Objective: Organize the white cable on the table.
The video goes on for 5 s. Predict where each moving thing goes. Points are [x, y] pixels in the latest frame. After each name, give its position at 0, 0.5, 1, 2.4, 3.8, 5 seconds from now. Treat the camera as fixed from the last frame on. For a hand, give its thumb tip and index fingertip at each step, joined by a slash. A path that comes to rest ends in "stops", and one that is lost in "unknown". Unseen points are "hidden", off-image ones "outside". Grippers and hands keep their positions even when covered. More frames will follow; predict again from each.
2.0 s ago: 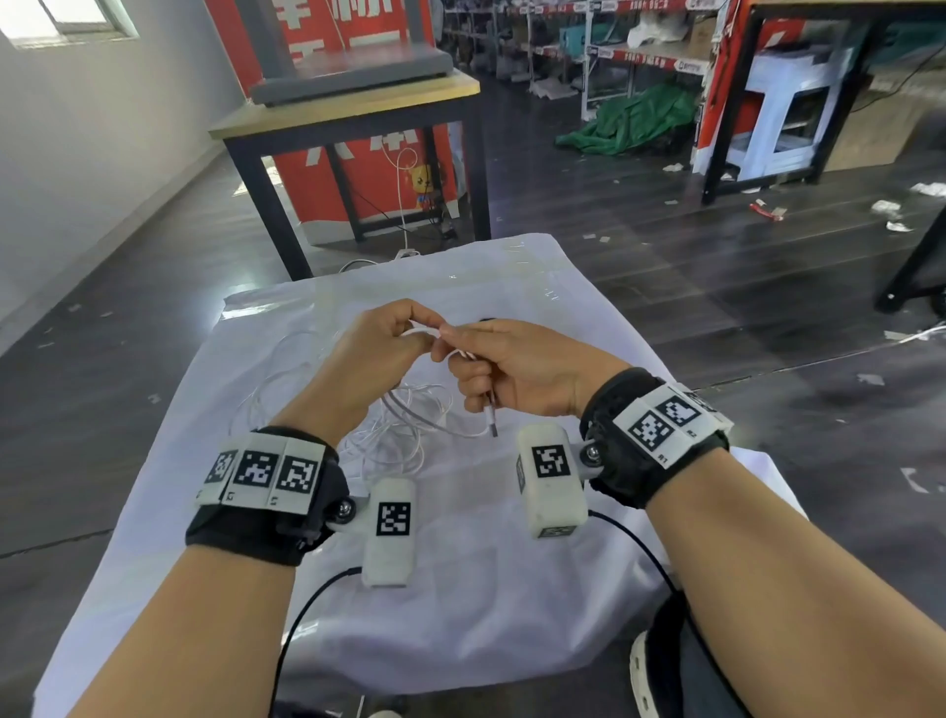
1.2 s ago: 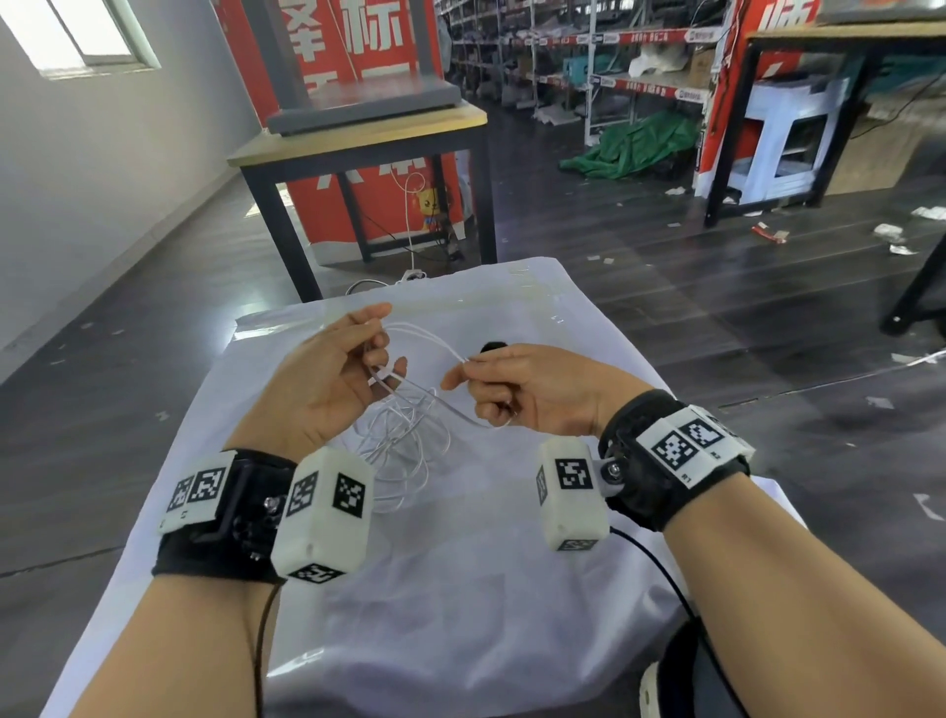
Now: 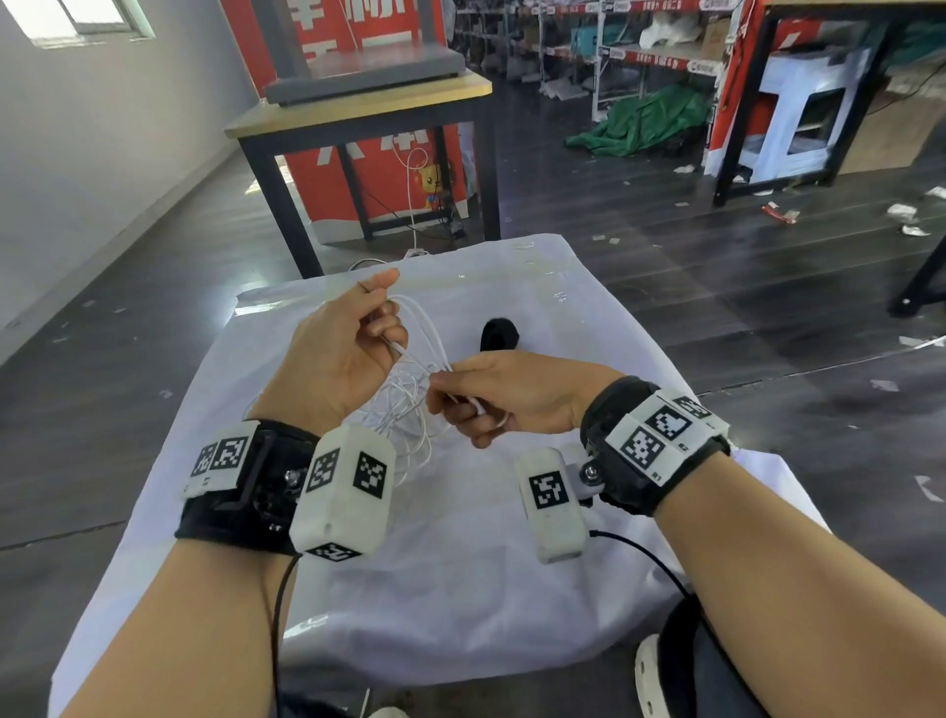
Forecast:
white cable: [415, 373] [405, 355] [388, 350] [441, 363] [397, 358] [402, 223]
left hand: [385, 295]/[397, 277] [365, 279]/[380, 273] [352, 290]/[346, 248] [396, 333]/[402, 338] [299, 279]/[326, 270] [322, 270]/[329, 286]
right hand: [431, 377]/[435, 413] [425, 323]/[425, 353] [411, 327]/[417, 363] [540, 277]/[527, 274] [421, 350]/[448, 386] [541, 242]/[539, 267]

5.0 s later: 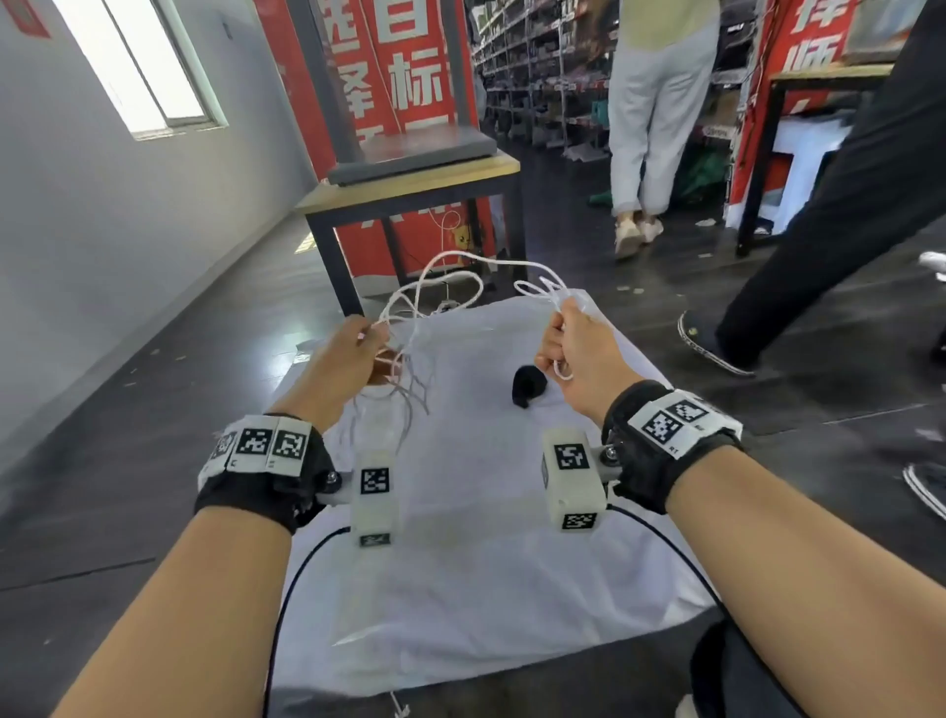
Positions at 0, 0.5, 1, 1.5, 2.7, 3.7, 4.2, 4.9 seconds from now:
white cable: [451, 289] [493, 361] [477, 337] [471, 357] [476, 392] [467, 418] [465, 391] [484, 398]
left hand: [384, 326]/[389, 339] [318, 423]/[334, 425] [401, 357]/[385, 327] [470, 313]/[485, 332] [450, 358]/[469, 348] [441, 353]/[454, 345] [440, 332]/[459, 332] [473, 386]/[474, 391]
right hand: [565, 302]/[564, 323] [618, 299]/[611, 322] [540, 277]/[544, 311] [494, 321]/[514, 364] [523, 366]/[506, 377] [485, 406]/[477, 444] [493, 391]/[499, 418] [517, 369]/[514, 395]

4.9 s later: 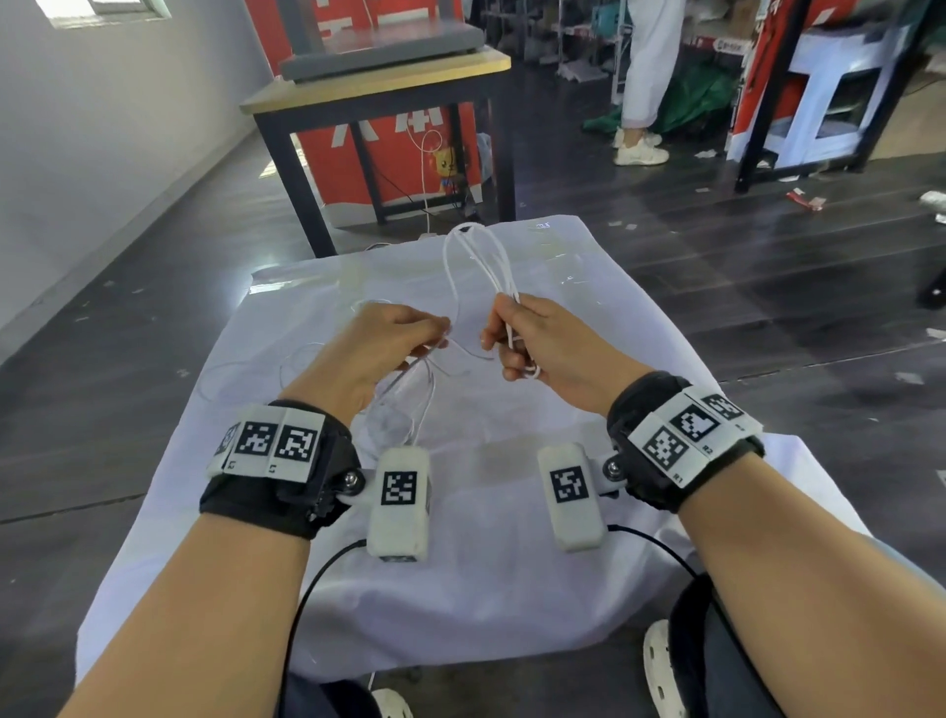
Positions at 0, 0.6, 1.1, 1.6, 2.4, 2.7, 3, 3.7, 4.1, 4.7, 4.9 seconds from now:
white cable: [458, 333] [441, 324] [439, 354] [449, 376] [454, 377] [456, 372] [401, 333] [413, 325] [408, 319] [404, 361] [400, 385]
left hand: [446, 319]/[447, 325] [409, 273]/[430, 259] [444, 278]/[421, 274] [483, 359]/[501, 335] [473, 351]/[461, 383] [468, 353]/[455, 389] [391, 280]/[407, 316] [418, 269]/[413, 308] [402, 293]/[395, 329] [416, 334]/[394, 352] [393, 352]/[390, 345]
right hand: [498, 298]/[494, 330] [494, 340]/[503, 374] [509, 361]/[524, 390] [495, 379]/[480, 394] [476, 347]/[449, 304] [487, 335]/[468, 348] [526, 325]/[509, 335] [451, 205]/[463, 237] [440, 219]/[431, 246] [422, 299]/[451, 340] [425, 336]/[432, 377]

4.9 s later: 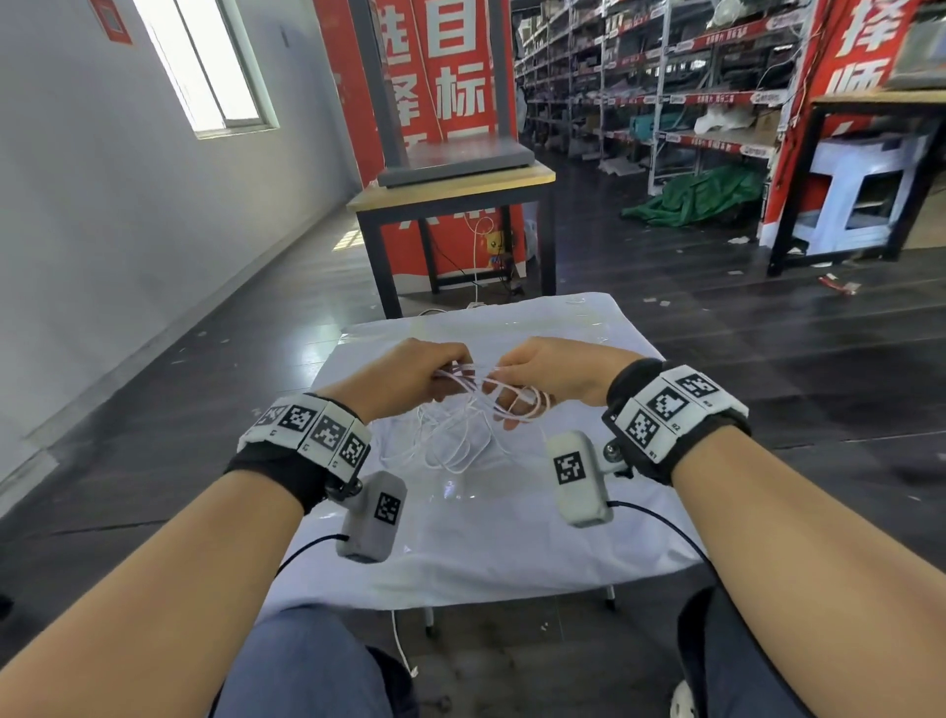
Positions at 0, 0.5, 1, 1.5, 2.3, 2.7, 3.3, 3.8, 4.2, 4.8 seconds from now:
white cable: [470, 406] [459, 367] [475, 320] [468, 348] [450, 371] [443, 375] [537, 332] [530, 356] [513, 386] [463, 404]
left hand: [467, 382]/[464, 378] [459, 328]/[461, 324] [457, 249]/[468, 239] [452, 286]/[473, 267] [419, 313]/[428, 291] [440, 319]/[440, 301] [506, 349]/[528, 390] [483, 372]/[488, 373] [456, 393]/[451, 406] [466, 325]/[467, 336]
right hand: [490, 372]/[492, 401] [483, 330]/[497, 365] [477, 299]/[463, 326] [473, 322]/[474, 355] [462, 357]/[458, 387] [449, 375]/[475, 403] [547, 283]/[543, 294] [587, 302]/[584, 312] [584, 310]/[581, 325] [508, 402]/[513, 417]

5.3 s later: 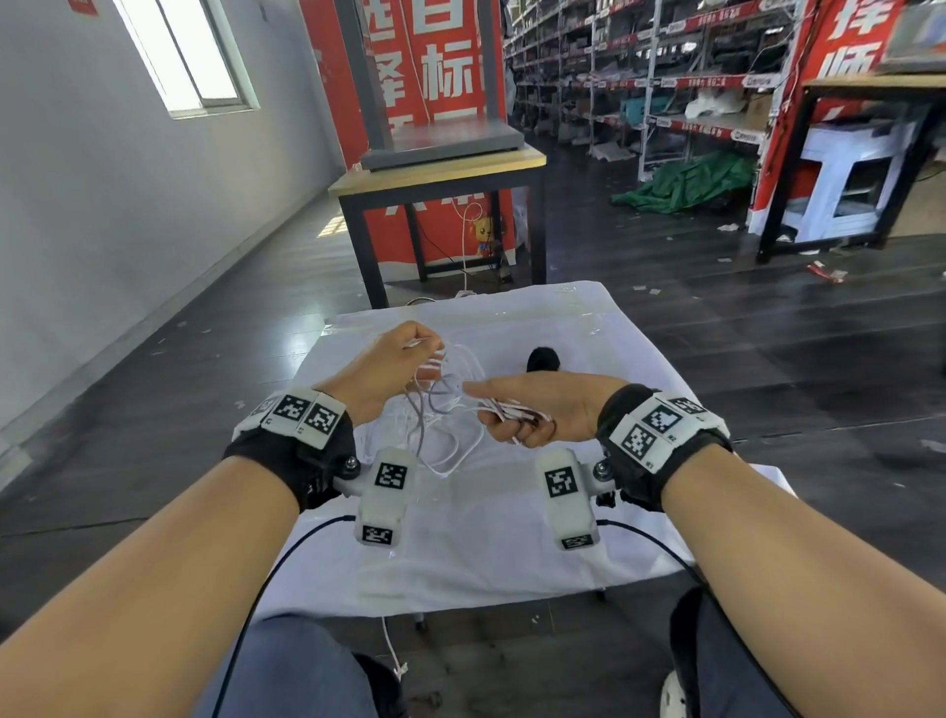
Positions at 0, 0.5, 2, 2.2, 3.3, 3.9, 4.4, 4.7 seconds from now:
white cable: [455, 404] [465, 398] [473, 394] [465, 396] stops
left hand: [438, 339]/[444, 347] [450, 331]/[452, 358] [462, 335]/[477, 336] [457, 340]/[473, 343] [418, 328]/[439, 324] [432, 324]/[451, 316] [434, 343]/[455, 338] [428, 343]/[451, 343]
right hand: [464, 390]/[490, 420] [483, 392]/[496, 414] [487, 381]/[484, 395] [493, 378]/[489, 395] [508, 346]/[500, 355] [487, 374]/[488, 396] [504, 355]/[498, 366] [517, 335]/[511, 343]

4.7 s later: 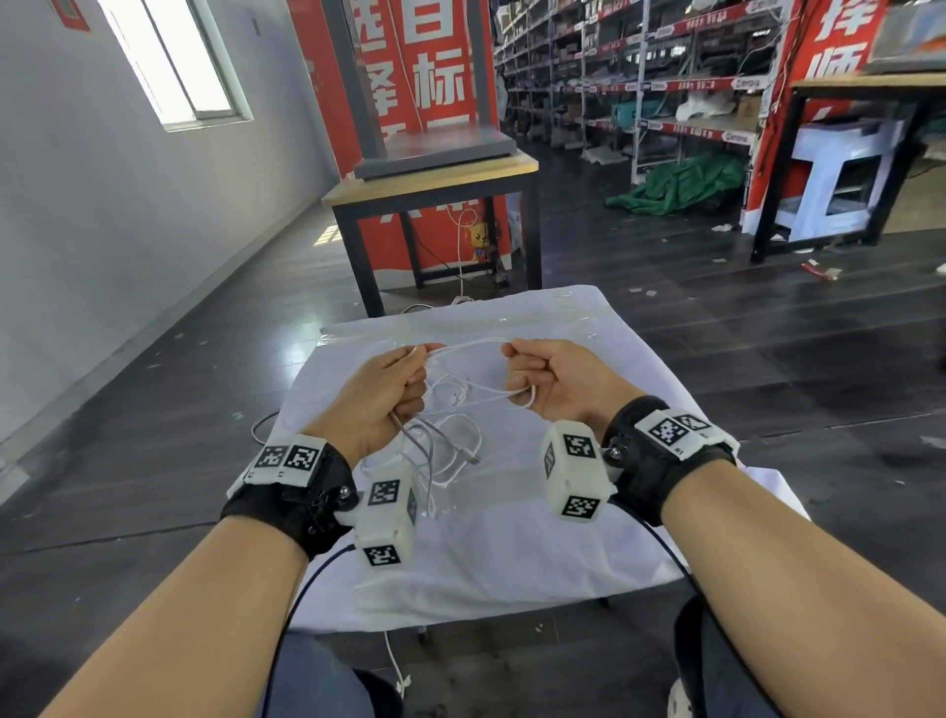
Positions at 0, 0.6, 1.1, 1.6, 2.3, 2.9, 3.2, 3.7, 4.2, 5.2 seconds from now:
white cable: [457, 403] [450, 408] [464, 407] [469, 404] [472, 412] [466, 405] [461, 404] [465, 416] [453, 421] [442, 373]
left hand: [422, 352]/[446, 351] [446, 356]/[453, 369] [447, 363]/[463, 380] [484, 405]/[457, 405] [449, 360]/[466, 380] [435, 346]/[448, 370] [424, 350]/[433, 371] [438, 351]/[444, 370] [435, 371]/[442, 384] [414, 307]/[435, 308]
right hand: [512, 343]/[506, 351] [514, 335]/[509, 354] [529, 327]/[527, 349] [542, 329]/[536, 349] [496, 377]/[502, 370] [505, 360]/[504, 360] [522, 350]/[527, 350] [492, 401]/[494, 386] [525, 373]/[508, 374] [486, 375]/[485, 390]

